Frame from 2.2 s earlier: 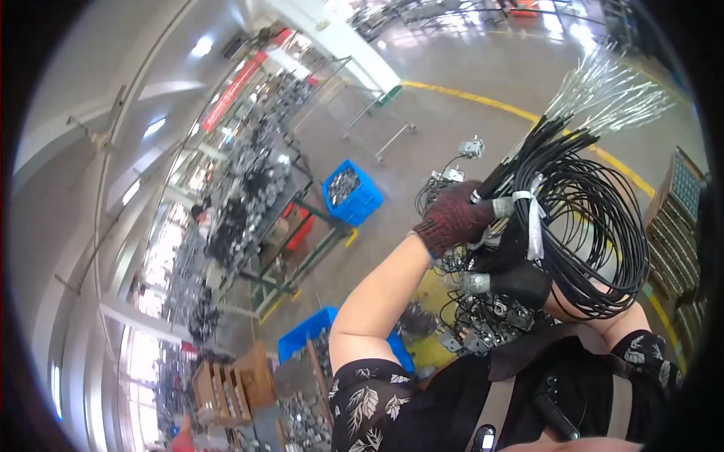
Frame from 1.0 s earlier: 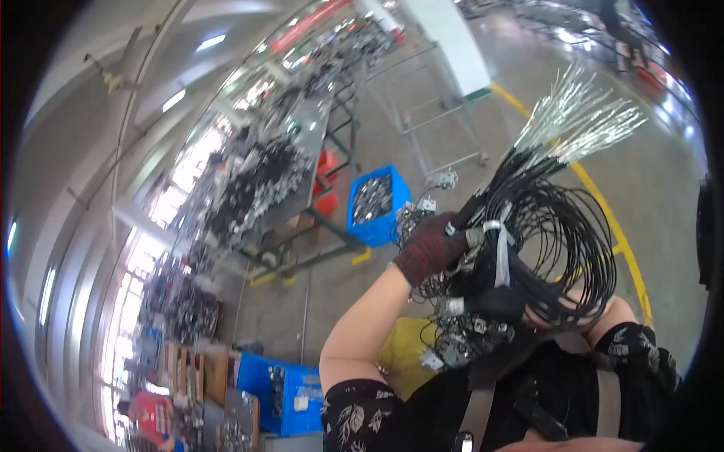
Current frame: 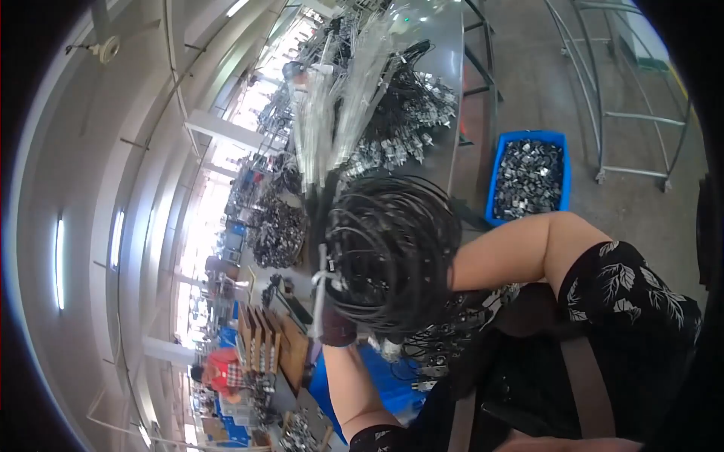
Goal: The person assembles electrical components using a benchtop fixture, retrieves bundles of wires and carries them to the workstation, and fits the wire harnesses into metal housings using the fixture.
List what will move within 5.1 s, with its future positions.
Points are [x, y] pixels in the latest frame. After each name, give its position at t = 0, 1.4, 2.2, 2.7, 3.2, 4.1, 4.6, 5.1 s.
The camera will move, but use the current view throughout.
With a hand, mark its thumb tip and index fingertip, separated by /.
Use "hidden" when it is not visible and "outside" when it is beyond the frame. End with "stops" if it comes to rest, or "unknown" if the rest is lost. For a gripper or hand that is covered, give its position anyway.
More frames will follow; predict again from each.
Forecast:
coiled black cable bundle with metal ends: [382, 258] [375, 126] [392, 151] [392, 151] hidden hidden hidden hidden
left hand: [339, 270]/[342, 258] [395, 181]/[381, 167] [428, 247]/[414, 246] [506, 417]/[514, 422] [477, 442]/[485, 440] [409, 446]/[398, 443] [427, 431]/[426, 430] [419, 415]/[421, 413]
right hand: [395, 331]/[390, 323] [365, 160]/[370, 154] [428, 157]/[419, 152] [451, 329]/[447, 324] [439, 387]/[436, 379] [400, 414]/[393, 406] [394, 415]/[396, 416] [398, 421]/[394, 422]

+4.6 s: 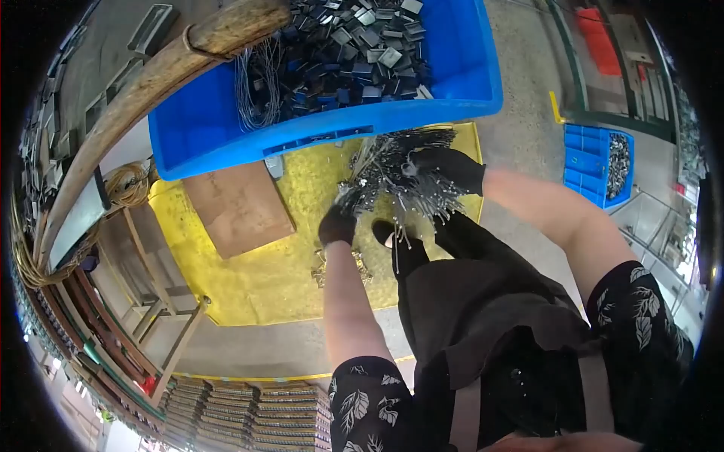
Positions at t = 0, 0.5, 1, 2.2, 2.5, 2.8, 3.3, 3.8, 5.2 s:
black wire harness bundle with white ties: [398, 172] [397, 176] [388, 177] [370, 374] hidden hidden hidden hidden hidden
left hand: [352, 215]/[341, 206] [421, 195]/[413, 186] [434, 186]/[429, 183] unknown
right hand: [413, 165]/[403, 166] [394, 181]/[373, 171] [382, 210]/[371, 201] unknown

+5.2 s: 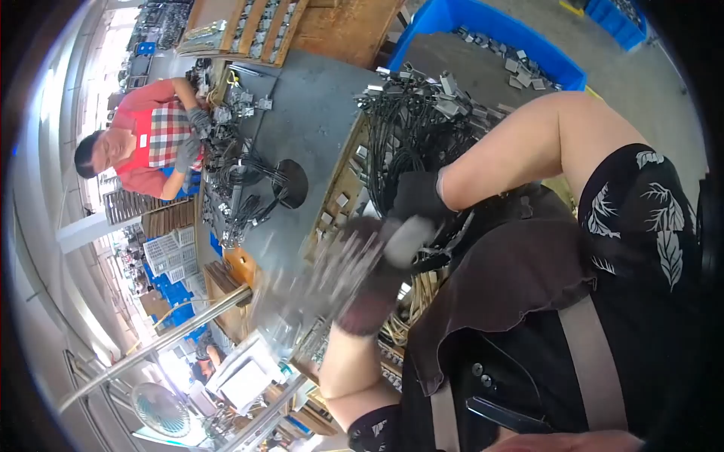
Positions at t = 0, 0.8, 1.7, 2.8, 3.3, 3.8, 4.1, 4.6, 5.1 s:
black wire harness bundle with white ties: [409, 158] [416, 173] [444, 119] outside [418, 48] [361, 105] [355, 111] [357, 120] [326, 140]
left hand: [408, 237]/[392, 218] [473, 87]/[446, 89] [348, 167]/[297, 123] [357, 69]/[327, 39] [402, 239]/[369, 178] [327, 193]/[316, 173] [302, 195]/[306, 181] [277, 205]/[289, 181] [311, 201]/[326, 186]
right hand: [432, 224]/[412, 213] [443, 218]/[423, 209] [395, 105]/[359, 95] outside [181, 213]/[196, 202] [268, 209]/[275, 206] [285, 199]/[292, 192] [263, 151]/[267, 137] [356, 199]/[331, 168]

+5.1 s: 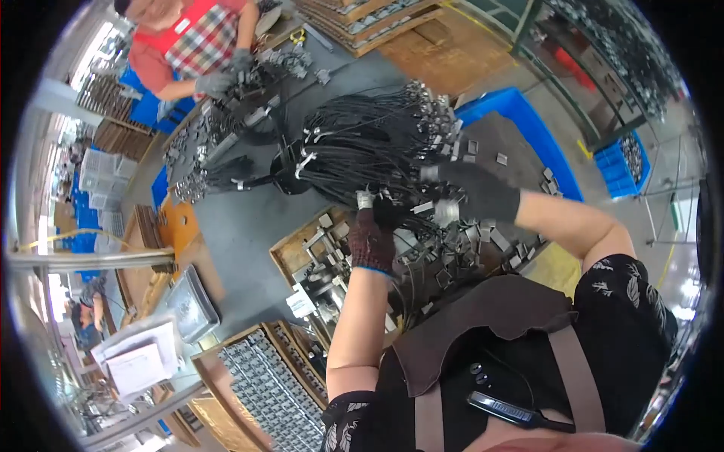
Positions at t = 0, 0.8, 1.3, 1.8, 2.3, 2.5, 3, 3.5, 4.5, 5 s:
small metal housing: hidden hidden hidden hidden hidden hidden [276, 448] [279, 443] [287, 351] [318, 304]
left hand: [359, 192]/[375, 186] [340, 188]/[358, 178] [353, 221]/[355, 209] [405, 347]/[403, 331] [429, 382]/[410, 339] [299, 431]/[277, 407] [278, 451]/[270, 442] [279, 447]/[275, 442] [314, 357]/[291, 335] [350, 324]/[326, 308]
right hand: [438, 212]/[423, 170] [452, 172]/[444, 158] [462, 202]/[450, 171] [430, 253]/[412, 228] [365, 261]/[353, 243] [363, 195]/[354, 181] [343, 199]/[327, 176] [325, 287]/[320, 275] [438, 264]/[427, 254] [375, 286]/[366, 278]

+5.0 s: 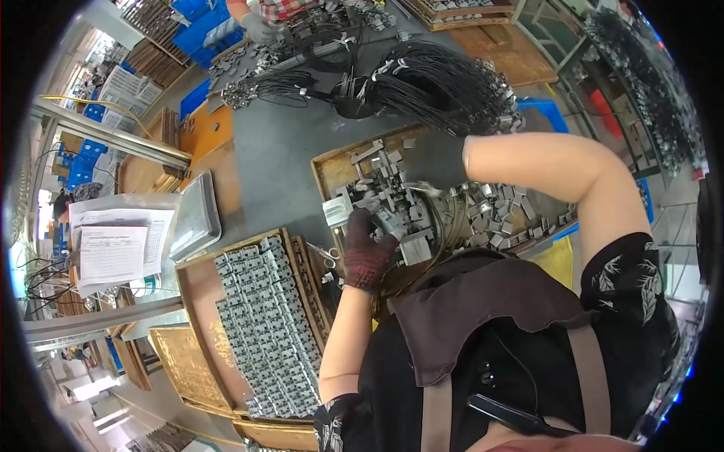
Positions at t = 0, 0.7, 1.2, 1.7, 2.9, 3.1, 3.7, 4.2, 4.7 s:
small metal housing: [368, 205] [384, 192] [367, 184] [368, 180] [371, 179] [378, 186] [378, 191] [381, 187] [369, 191]
single black cable with metal end: [379, 141] [382, 144] [360, 138] [362, 133] [364, 131] [369, 140] [367, 138] [372, 137] hidden
left hand: [396, 233]/[374, 211] [415, 223]/[399, 196] [388, 204]/[375, 183] [384, 208]/[375, 182] [377, 193]/[375, 181] [408, 200]/[400, 189] [388, 216]/[388, 195] [400, 200]/[389, 187] [385, 219]/[367, 203]
right hand: [438, 190]/[429, 183] [423, 188]/[391, 185] [390, 176]/[358, 170] [390, 168]/[366, 170] [392, 163]/[370, 154] [417, 197]/[400, 187] [410, 198]/[397, 195] [412, 196]/[395, 182] [459, 164]/[436, 155]

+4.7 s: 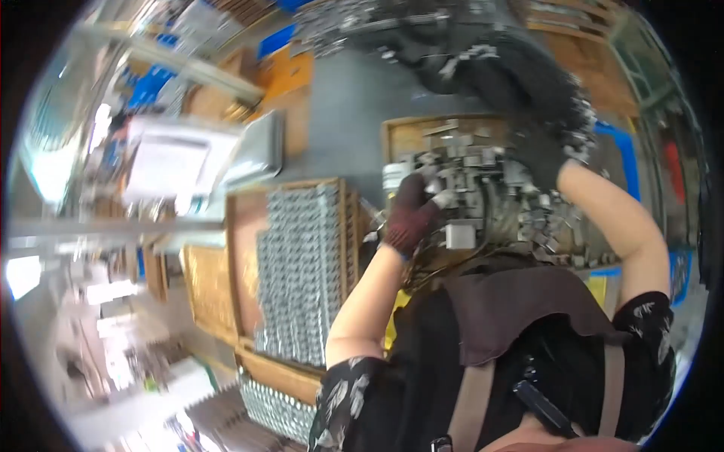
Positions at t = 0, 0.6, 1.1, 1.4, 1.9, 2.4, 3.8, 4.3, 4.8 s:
small metal housing: [439, 169] [439, 169] [439, 169] [417, 164] [386, 156] [375, 154] stops
small metal housing: hidden [266, 238] [263, 201] [452, 169] [448, 169] [445, 169] [440, 168] [432, 166] [432, 167]
single black cable with metal end: hidden hidden [469, 117] [491, 120] [442, 101] [450, 112] [449, 114] [451, 118] hidden
left hand: [441, 197]/[427, 177] [254, 242]/[255, 235] [256, 203]/[252, 188] [467, 186]/[461, 162] [398, 154]/[389, 137] [467, 202]/[460, 169] [454, 181]/[447, 165] [452, 185]/[441, 169] [252, 218]/[245, 214]
right hand: [525, 167]/[505, 151] [459, 94]/[464, 94] [476, 173]/[477, 158] [519, 189]/[515, 176] [458, 153]/[444, 143] [478, 181]/[450, 158] [471, 179]/[458, 168] [486, 180]/[483, 163] [571, 105]/[559, 98]

